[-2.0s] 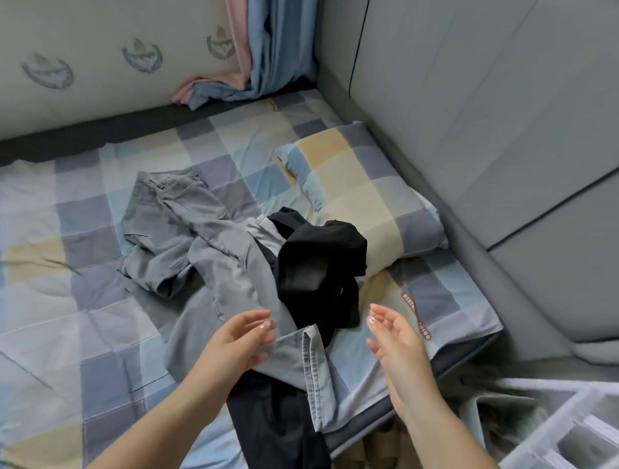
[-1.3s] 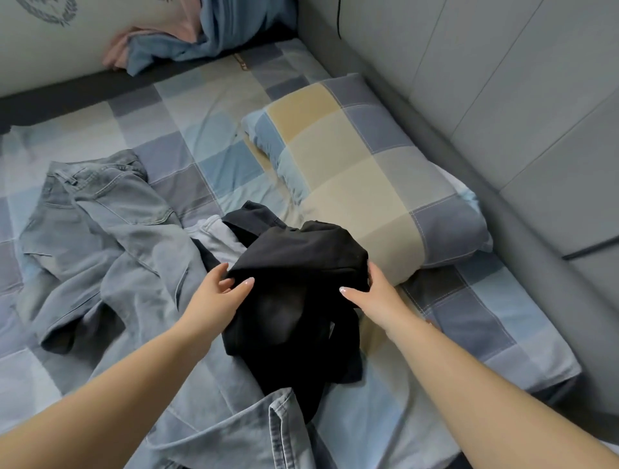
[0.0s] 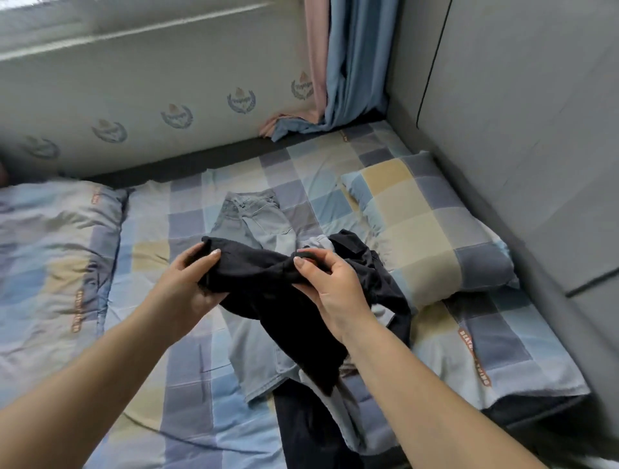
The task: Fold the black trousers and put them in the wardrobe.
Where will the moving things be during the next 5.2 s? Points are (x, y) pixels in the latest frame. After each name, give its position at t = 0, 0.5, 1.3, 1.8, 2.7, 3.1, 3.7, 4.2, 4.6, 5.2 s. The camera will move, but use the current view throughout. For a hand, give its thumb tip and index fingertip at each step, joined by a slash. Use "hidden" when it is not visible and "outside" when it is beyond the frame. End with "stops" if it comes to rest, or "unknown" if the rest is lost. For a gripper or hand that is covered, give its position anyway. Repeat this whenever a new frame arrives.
black trousers: (285, 305) (160, 418) (21, 374) outside hidden hidden outside outside outside (73, 451)
left hand: (217, 251)/(219, 241) outside unknown
right hand: (293, 262)/(295, 256) outside (59, 339)/(46, 372) outside/(46, 90) unknown

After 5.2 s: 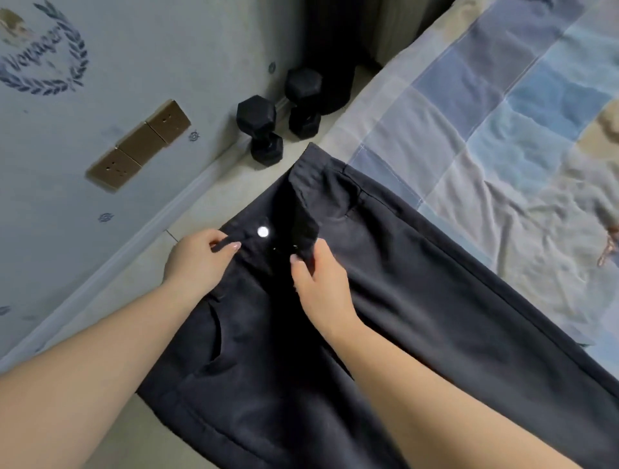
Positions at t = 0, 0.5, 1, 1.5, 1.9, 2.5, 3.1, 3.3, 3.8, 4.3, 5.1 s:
black trousers: (372, 324) (359, 350) (359, 350) (471, 422) (526, 430) (552, 463) outside outside outside outside (435, 406)
left hand: (234, 239)/(231, 243) (371, 266)/(383, 262) outside outside outside outside outside outside outside outside (282, 448)/(261, 451)
right hand: (291, 263)/(286, 245) (436, 323)/(437, 301) outside outside outside outside outside outside outside outside outside

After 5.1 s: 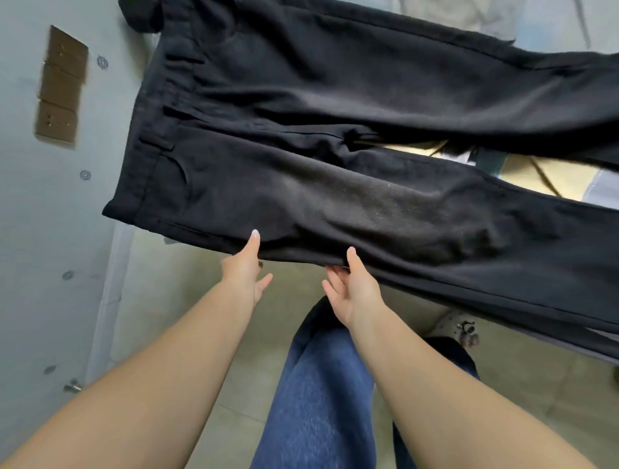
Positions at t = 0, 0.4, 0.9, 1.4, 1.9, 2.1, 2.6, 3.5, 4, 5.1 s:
black trousers: (372, 160) (373, 178) (368, 174) (368, 171) (342, 82) (338, 80) (392, 70) (581, 132) outside (615, 103)
left hand: (259, 231)/(255, 247) (247, 260)/(247, 254) (203, 214)/(199, 217) (143, 179)/(143, 182) outside outside (285, 7)/(286, 3) (618, 267)/(595, 267) outside (602, 164)/(593, 167)
right hand: (343, 249)/(335, 256) (340, 289)/(339, 292) (328, 249)/(327, 256) (363, 229)/(359, 234) outside/(407, 7) outside/(390, 3) (436, 44)/(427, 30) outside outside outside

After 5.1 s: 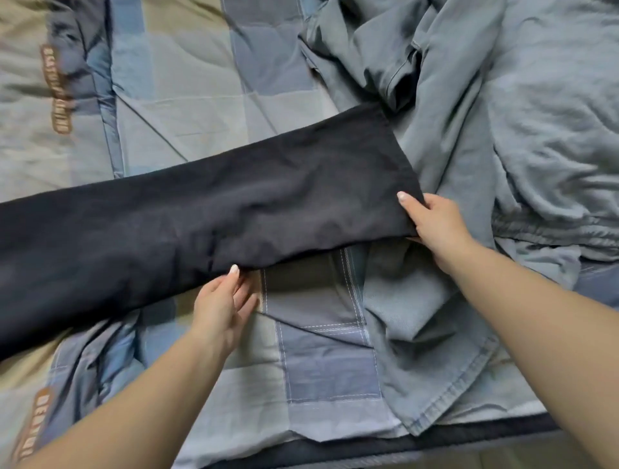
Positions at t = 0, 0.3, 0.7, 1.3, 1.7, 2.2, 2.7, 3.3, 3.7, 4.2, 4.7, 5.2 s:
black trousers: (184, 227) (194, 255) (163, 259) (70, 276) (29, 300) (17, 306) (48, 303) outside outside outside (209, 259) (299, 237)
left hand: (240, 268)/(242, 270) (217, 300)/(222, 298) (144, 303)/(141, 298) outside outside outside outside outside outside outside/(3, 305) (304, 322)/(332, 246) (396, 303)/(416, 255)
right hand: (398, 193)/(395, 206) (465, 223)/(461, 236) (364, 300)/(360, 299) (50, 317)/(68, 328) (36, 345)/(48, 353) outside/(9, 398) outside outside outside outside (336, 163)/(324, 170) (464, 151)/(468, 137)

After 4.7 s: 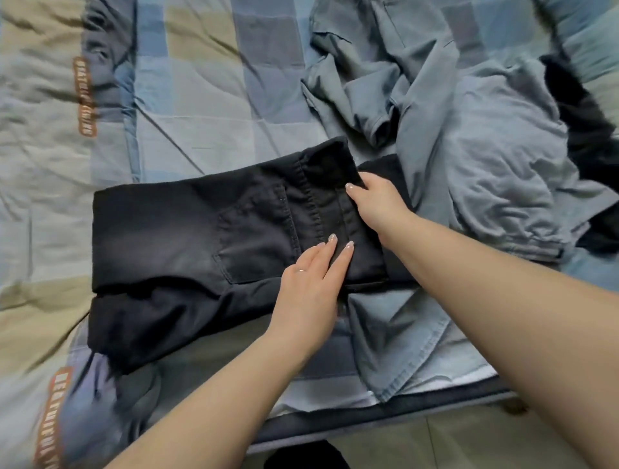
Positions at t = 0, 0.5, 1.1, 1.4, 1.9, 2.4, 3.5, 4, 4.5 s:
black trousers: (247, 247) (311, 236) (319, 236) (284, 238) (235, 260) (225, 251) (348, 214) (377, 226) (373, 224)
left hand: (319, 296)/(345, 240) (383, 289)/(398, 254) (185, 298)/(191, 305) (165, 280)/(184, 292) (157, 307)/(168, 313) (128, 285)/(130, 291) (334, 187)/(321, 128) (431, 205)/(400, 175) (333, 238)/(329, 242)
right hand: (349, 182)/(338, 186) (432, 182)/(434, 173) (230, 278)/(224, 266) (181, 236)/(178, 224) (156, 192)/(165, 194) (193, 209)/(191, 202) unknown

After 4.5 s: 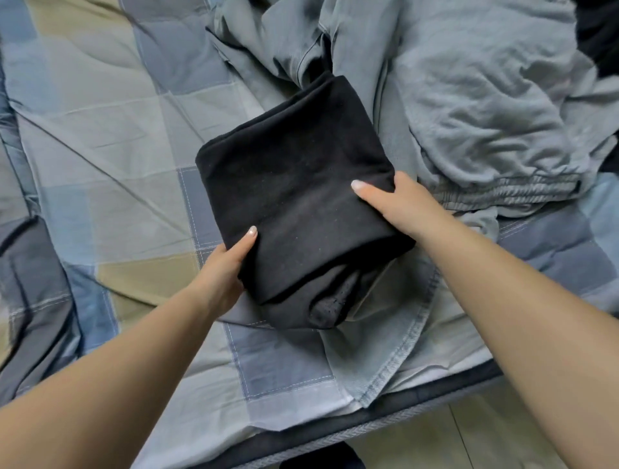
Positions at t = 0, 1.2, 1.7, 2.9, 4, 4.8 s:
black trousers: (305, 203) (210, 366) (213, 367) (220, 350) hidden hidden
left hand: (260, 230)/(264, 233) (143, 267)/(130, 278) (179, 315)/(162, 275) (154, 346)/(124, 325) unknown
right hand: (353, 177)/(365, 179) (260, 256)/(280, 270) (215, 314)/(219, 266) (285, 318)/(300, 297) unknown

